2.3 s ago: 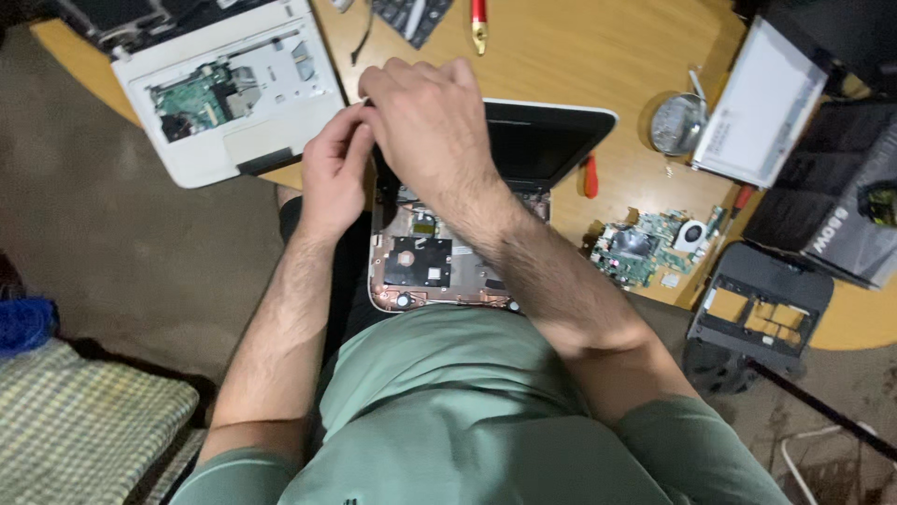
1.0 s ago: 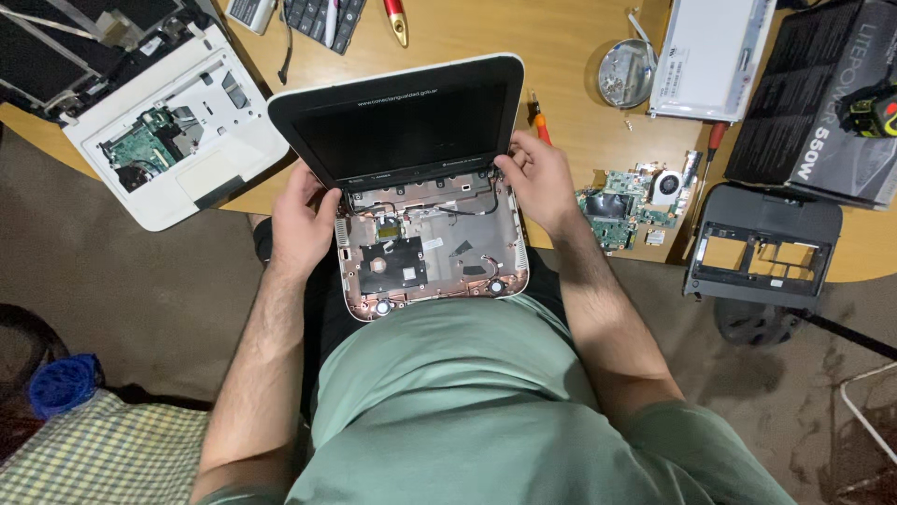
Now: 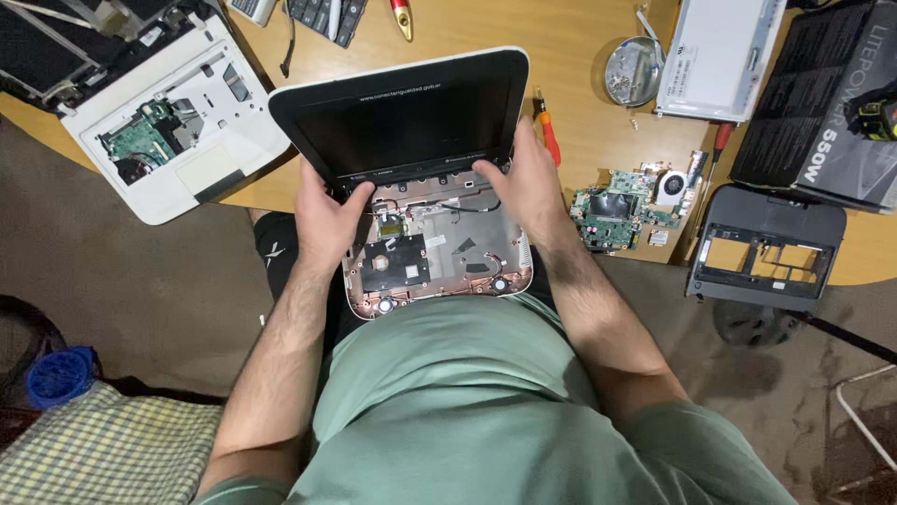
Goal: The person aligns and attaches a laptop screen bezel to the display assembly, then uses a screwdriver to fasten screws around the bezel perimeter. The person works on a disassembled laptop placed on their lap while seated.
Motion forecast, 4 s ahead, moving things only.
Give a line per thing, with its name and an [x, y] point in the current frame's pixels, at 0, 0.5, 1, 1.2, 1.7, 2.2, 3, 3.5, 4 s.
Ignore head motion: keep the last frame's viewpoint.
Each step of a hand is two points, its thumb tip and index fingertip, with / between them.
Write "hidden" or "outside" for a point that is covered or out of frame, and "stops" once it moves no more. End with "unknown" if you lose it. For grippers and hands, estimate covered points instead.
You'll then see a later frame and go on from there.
small open laptop with black screen bezel and exposed copper-lined base: [423, 182] [420, 182] [423, 179] [423, 181] [424, 171] [421, 164] [427, 171] [430, 171] [434, 169]
left hand: [371, 188]/[332, 153] [382, 179]/[324, 146] [317, 181]/[299, 170] [325, 189]/[312, 167] [353, 186]/[321, 144] [330, 177]/[315, 141] [346, 179]/[326, 150] [344, 176]/[328, 146] [339, 172]/[335, 142]
right hand: [479, 166]/[507, 133] [447, 169]/[528, 109] [511, 150]/[534, 121] [504, 167]/[525, 119] [485, 160]/[514, 110] [512, 153]/[518, 107] [506, 158]/[510, 126] [511, 161]/[522, 133] [519, 158]/[527, 130]

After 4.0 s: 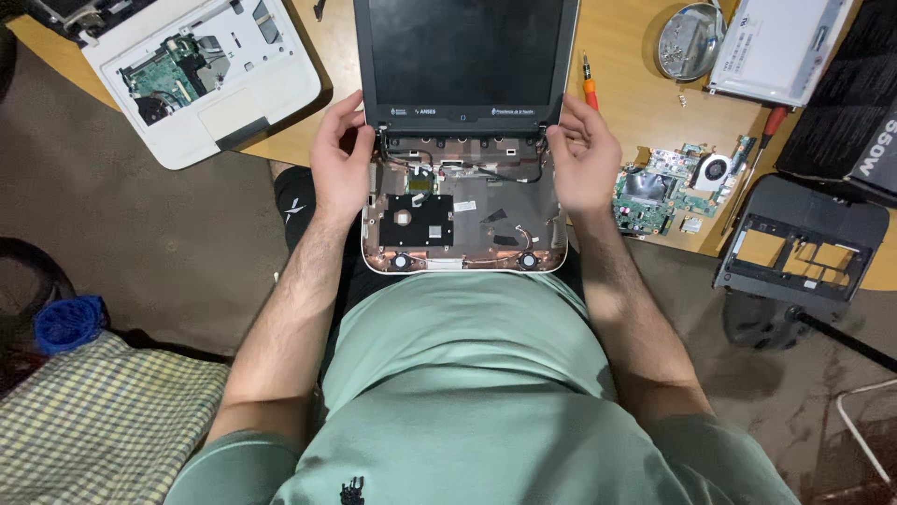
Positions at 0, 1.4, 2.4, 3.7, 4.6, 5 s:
small open laptop with black screen bezel and exposed copper-lined base: [464, 132] [459, 174] [453, 174] [455, 174] [466, 178] [464, 186]
orange-handled screwdriver: [590, 88] [720, 129] [763, 124] [750, 130] [455, 122] [399, 136]
left hand: [364, 128]/[362, 96] [367, 142]/[366, 107] [361, 134]/[366, 128] [362, 136]/[364, 123] [390, 178]/[375, 122] [397, 179]/[382, 124]
right hand: [554, 127]/[566, 97] [689, 136]/[694, 121] [729, 129]/[745, 122] [721, 130]/[740, 127] [449, 138]/[465, 110] [407, 144]/[419, 121]

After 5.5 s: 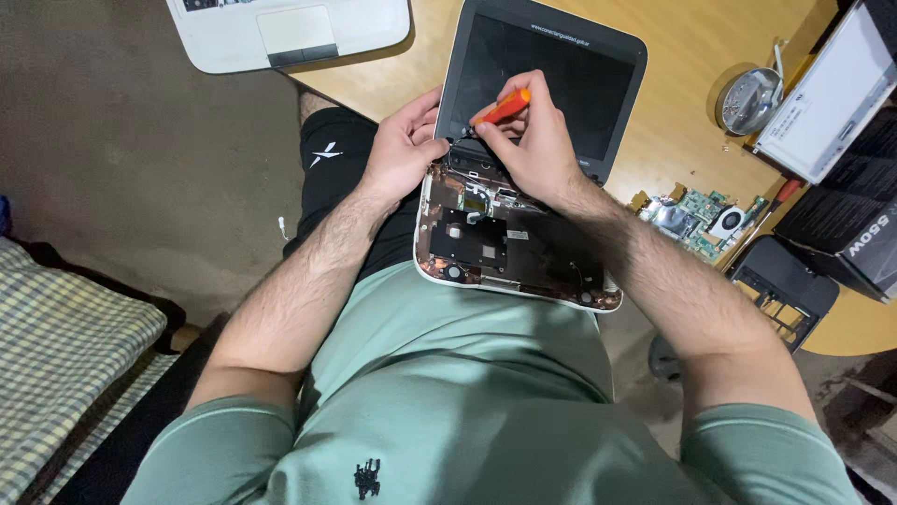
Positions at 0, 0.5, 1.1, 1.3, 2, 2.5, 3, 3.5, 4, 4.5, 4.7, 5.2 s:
small open laptop with black screen bezel and exposed copper-lined base: [516, 185] [515, 186] [513, 193] [513, 194] [516, 199] [515, 197] [516, 203] stops
orange-handled screwdriver: [499, 111] [499, 114] [495, 119] [495, 122] [471, 136] [467, 137] [463, 137] [462, 137] [462, 137] [460, 136] [460, 136] hidden
right hand: [478, 125]/[501, 100] [475, 127]/[499, 104] [476, 131]/[496, 111] [474, 136]/[496, 115] [469, 133]/[486, 132] [453, 126]/[498, 135] [472, 132]/[488, 126] [450, 126]/[504, 138] [474, 133]/[485, 130] [456, 117]/[490, 135] [467, 126]/[471, 114] [459, 134]/[485, 131]

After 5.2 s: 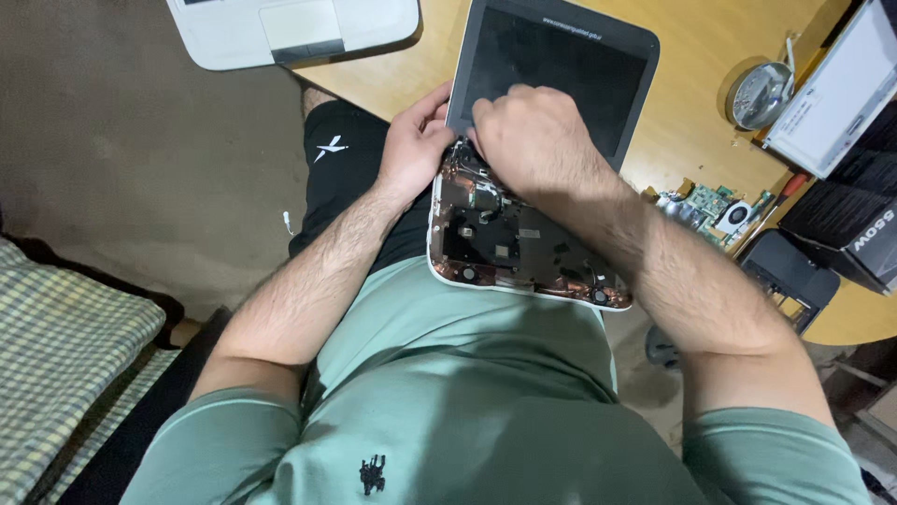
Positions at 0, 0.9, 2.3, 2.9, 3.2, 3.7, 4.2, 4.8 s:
small open laptop with black screen bezel and exposed copper-lined base: [524, 203] [523, 205] [519, 147] [550, 163] [556, 165] [545, 165] [538, 168] [534, 166]
orange-handled screwdriver: hidden hidden hidden [746, 213] [730, 204] [748, 175] [717, 56] [712, 66]
left hand: [452, 133]/[459, 83] [454, 158]/[459, 81] [436, 139]/[430, 80] [529, 99]/[554, 54] [622, 89]/[662, 33] [635, 97]/[654, 48] [632, 115]/[648, 47] [629, 117]/[643, 49]
right hand: [469, 133]/[495, 129] [469, 128]/[495, 138] [474, 142]/[478, 115] [735, 202]/[751, 200] [725, 198]/[732, 194] [736, 165]/[752, 158] [700, 44]/[724, 38] [689, 59]/[719, 59]

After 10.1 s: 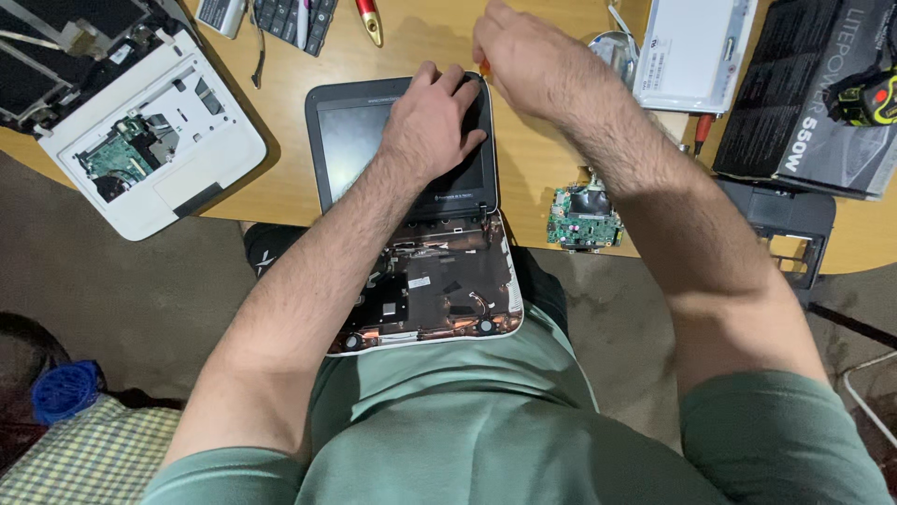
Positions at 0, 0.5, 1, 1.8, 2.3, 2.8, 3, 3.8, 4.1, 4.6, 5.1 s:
right hand: [497, 63]/[484, 59] [474, 61]/[508, 48] [478, 58]/[529, 55] [489, 66]/[509, 58] [492, 73]/[507, 45] [506, 63]/[507, 58] [474, 70]/[506, 44] [478, 70]/[508, 48] [474, 60]/[513, 69] [475, 61]/[508, 49] [491, 74]/[498, 57]

